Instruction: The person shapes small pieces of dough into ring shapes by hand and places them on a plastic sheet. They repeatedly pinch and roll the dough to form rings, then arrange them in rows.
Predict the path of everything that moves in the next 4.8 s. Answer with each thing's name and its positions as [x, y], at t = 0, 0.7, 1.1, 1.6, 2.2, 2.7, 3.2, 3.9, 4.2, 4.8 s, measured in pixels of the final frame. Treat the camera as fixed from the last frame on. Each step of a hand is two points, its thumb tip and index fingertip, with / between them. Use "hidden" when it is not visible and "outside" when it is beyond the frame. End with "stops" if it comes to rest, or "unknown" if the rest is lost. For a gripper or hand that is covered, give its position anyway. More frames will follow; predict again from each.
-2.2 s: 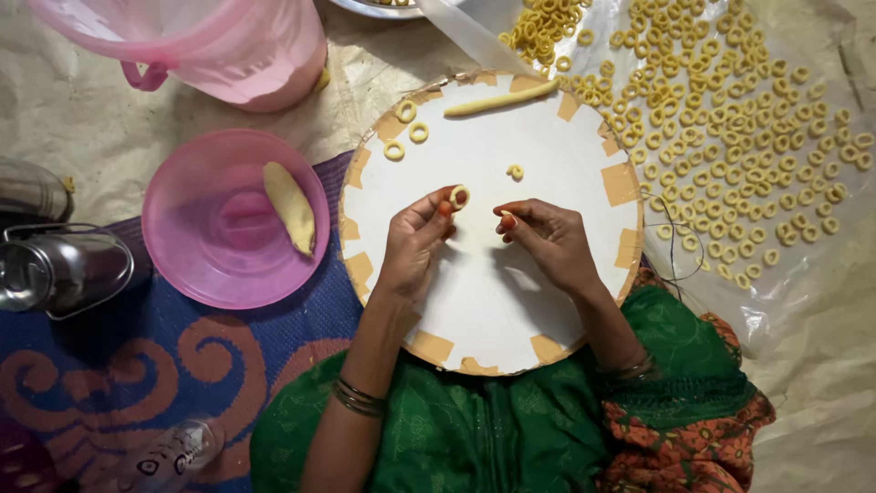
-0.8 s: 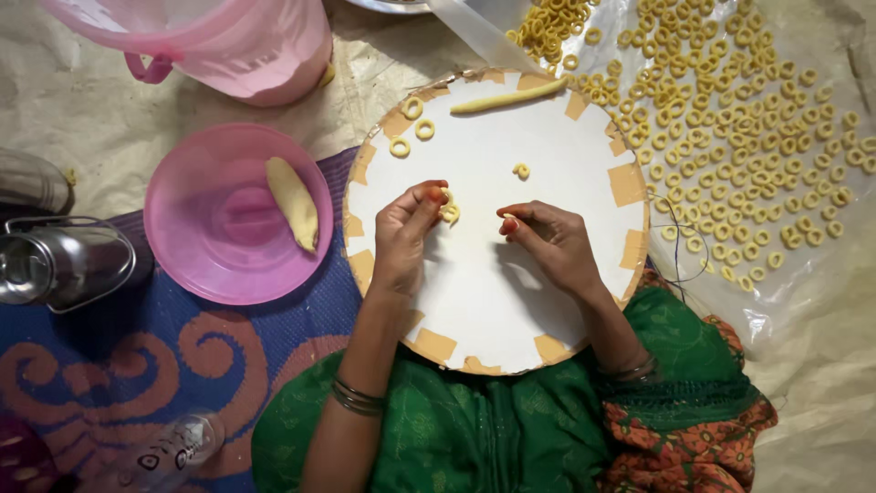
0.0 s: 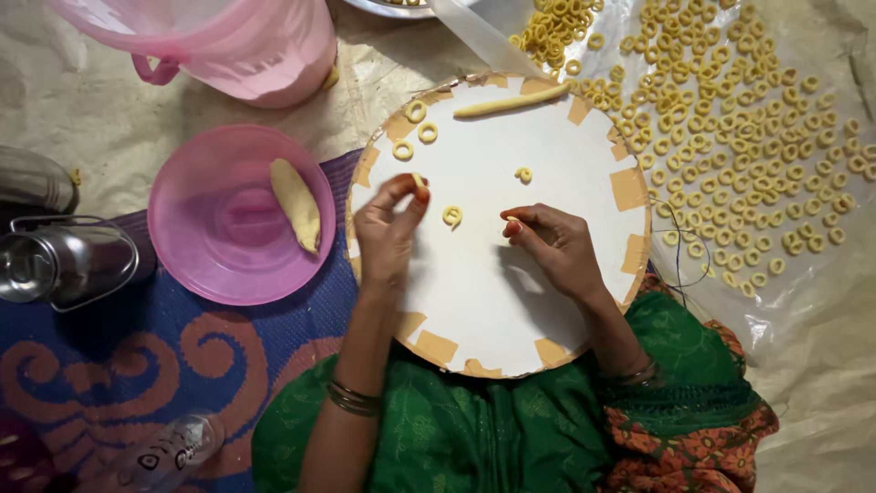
small yellow dough ring: [418, 182] [402, 205] [394, 200] stops
small yellow dough ring: [452, 216] [452, 216] [455, 217] [478, 220] [493, 224] stops
thin piece of yellow dough: [512, 219] [515, 220] [517, 219] [531, 194] stops
left hand: [428, 191]/[425, 179] [423, 203]/[415, 201] [451, 216]/[457, 205] [481, 219]/[481, 208] [492, 224]/[494, 215] [490, 231]/[491, 224] stops
right hand: [512, 227]/[505, 218] [516, 227]/[508, 216] [515, 226]/[507, 213] [509, 221]/[508, 200] [505, 237]/[505, 216] stops

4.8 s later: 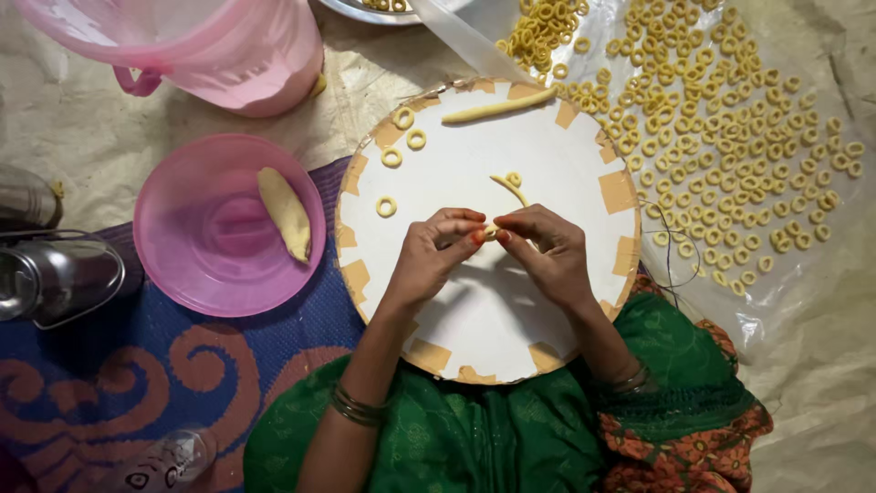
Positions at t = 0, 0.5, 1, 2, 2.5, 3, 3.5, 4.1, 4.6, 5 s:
small yellow dough ring: [490, 231] [490, 234] [491, 231] [492, 230] [492, 231] [494, 231] [493, 234] [458, 206] [415, 198] [415, 198]
left hand: [482, 239]/[487, 232] [483, 236]/[488, 236] [481, 236]/[485, 231] [486, 235]/[486, 228] [487, 237]/[486, 226] [484, 236]/[488, 226] [487, 240]/[487, 239] [454, 213]/[452, 204] [395, 204]/[396, 182] [422, 202]/[424, 183]
right hand: [503, 236]/[498, 219] [501, 239]/[498, 227] [499, 239]/[493, 222] [506, 233]/[503, 221] [507, 231]/[502, 220] [507, 233]/[502, 220] [504, 237]/[497, 225] [522, 222]/[517, 206] [520, 215]/[532, 190] [509, 214]/[514, 202]

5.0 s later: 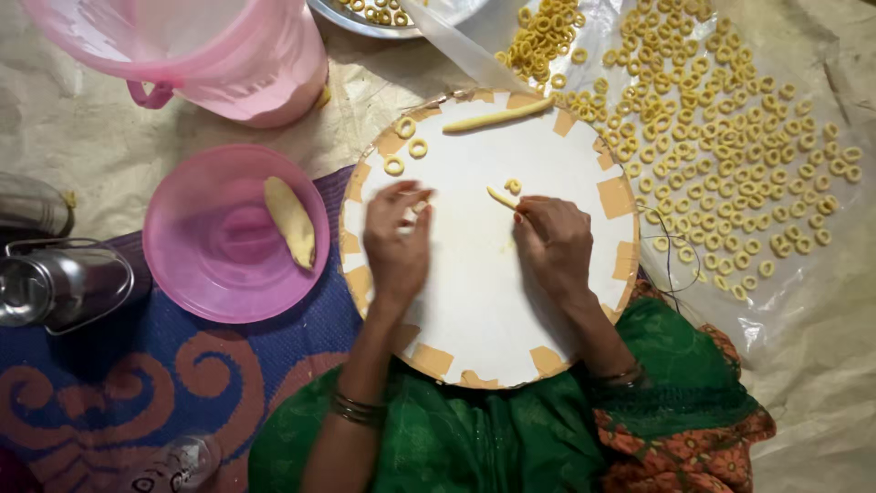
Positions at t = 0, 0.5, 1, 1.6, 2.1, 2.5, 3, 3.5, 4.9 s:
small yellow dough ring: hidden hidden hidden [498, 232] [496, 225] [498, 237] [486, 230] [450, 209] [374, 187]
thin piece of yellow dough: [511, 204] [510, 207] [507, 217] [508, 232] [501, 243] [506, 247] [509, 231] [514, 221] [517, 219]
left hand: [429, 206]/[430, 187] [464, 223]/[470, 205] [469, 225]/[473, 204] [490, 236]/[501, 235] [491, 235]/[498, 222] [493, 249]/[494, 234] [482, 240]/[479, 230] [459, 224]/[459, 212] [382, 203]/[374, 190]
right hand: [514, 218]/[519, 206] [521, 216]/[522, 206] [518, 221]/[517, 213] [515, 231]/[506, 215] [503, 249]/[492, 242] [510, 250]/[500, 261] [513, 239]/[505, 232] [514, 228]/[506, 225] [520, 226]/[511, 222]

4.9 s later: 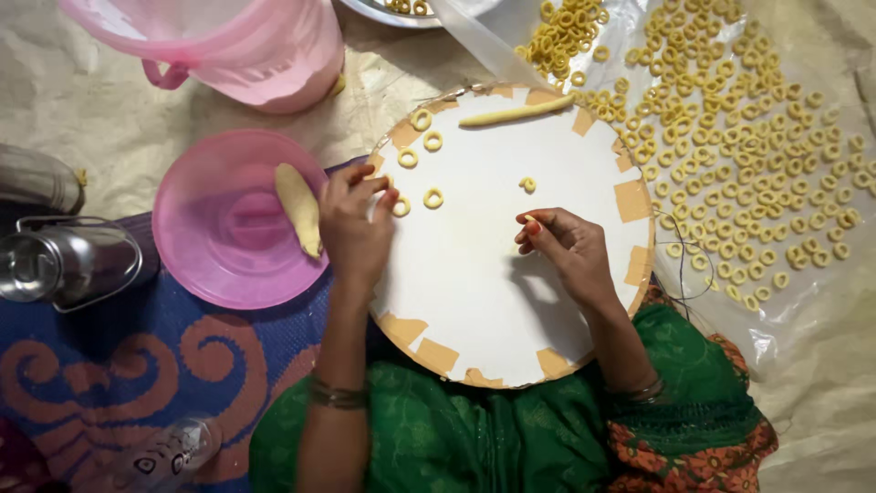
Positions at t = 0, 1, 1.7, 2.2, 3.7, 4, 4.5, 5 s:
thin piece of yellow dough: [528, 219] [520, 228] [512, 236] [510, 229] [487, 223] [485, 213] [477, 219] [470, 208]
left hand: [391, 197]/[384, 183] [422, 197]/[421, 183] [502, 244]/[500, 231] [500, 240]/[511, 230] [484, 227]/[491, 227] [482, 227]/[490, 218] [488, 234]/[484, 220] [481, 222]/[479, 213]
right hand: [531, 226]/[521, 221] [523, 240]/[527, 196] [525, 244]/[527, 227] [524, 241]/[526, 218] stops

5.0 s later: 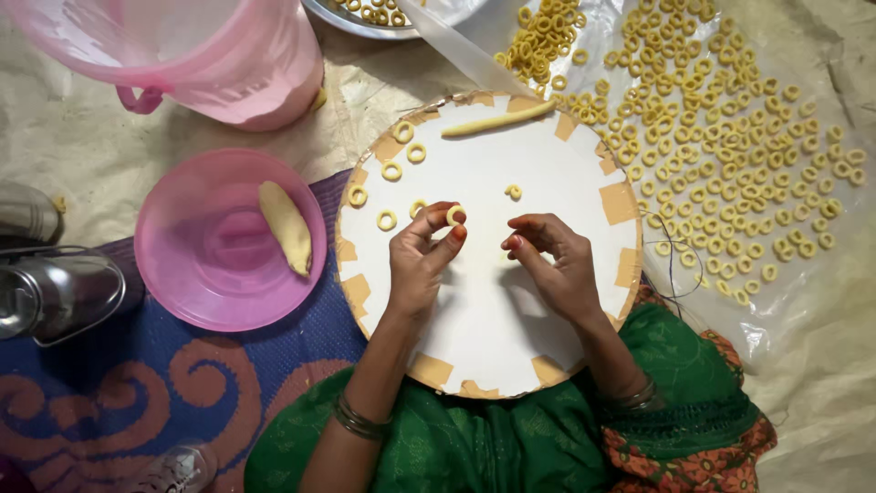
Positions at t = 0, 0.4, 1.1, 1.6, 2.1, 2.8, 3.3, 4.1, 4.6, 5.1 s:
thin piece of yellow dough: [456, 215] [461, 229] [445, 215] [447, 213] [452, 220] [480, 242] [473, 275] [550, 251] [555, 261] [562, 289]
left hand: [466, 229]/[465, 220] [449, 228]/[464, 229] [456, 232]/[455, 218] [459, 238]/[455, 223] [445, 222]/[457, 227] [486, 268]/[482, 245] [483, 295]/[476, 277] [476, 319]/[428, 248] [477, 317]/[441, 251] [461, 260]/[424, 237]
right hand: [512, 240]/[511, 224] [514, 242]/[512, 226] [512, 242]/[509, 227] [513, 241]/[509, 226] [512, 242]/[508, 230] [489, 244]/[478, 225] [500, 263]/[476, 257] [561, 253]/[553, 239] [554, 272]/[555, 245] [580, 258]/[567, 243]

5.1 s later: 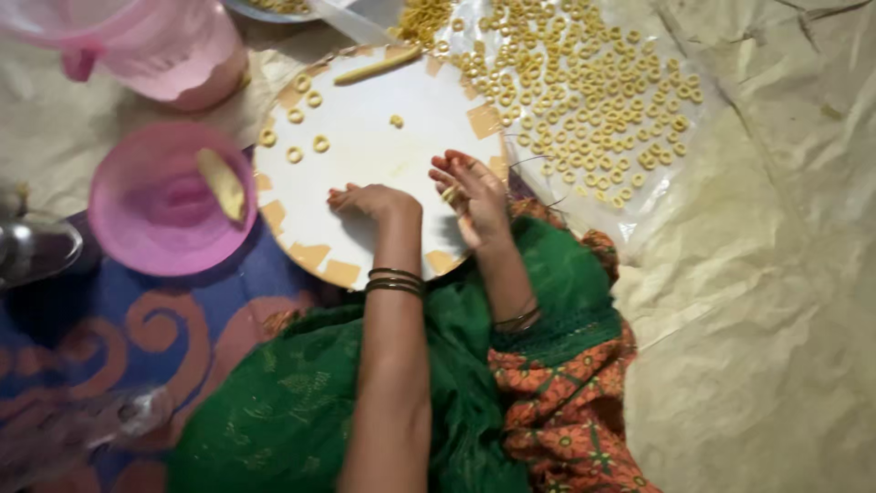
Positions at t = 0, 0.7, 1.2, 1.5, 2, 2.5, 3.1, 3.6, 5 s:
small yellow dough ring: [320, 144] [320, 144] [320, 144] [320, 144] [320, 144] [320, 144] [346, 151] [393, 167] [403, 159]
thin piece of yellow dough: [450, 194] [447, 200] [519, 173] [680, 179] [673, 189] [548, 123] hidden hidden hidden
left hand: [380, 201]/[345, 184] [384, 222]/[359, 208] [432, 228]/[392, 156] [429, 232]/[389, 158] [430, 234]/[390, 160] [400, 178]/[372, 140] [286, 144]/[266, 117] [383, 165]/[379, 153] [389, 149]/[396, 148]
right hand: [457, 162]/[449, 156] [442, 204]/[440, 194] [522, 181]/[524, 173] [681, 175]/[685, 172] [670, 189]/[683, 183] [531, 111]/[531, 100] [339, 147]/[337, 140] [394, 168]/[394, 159] [403, 152]/[405, 140]

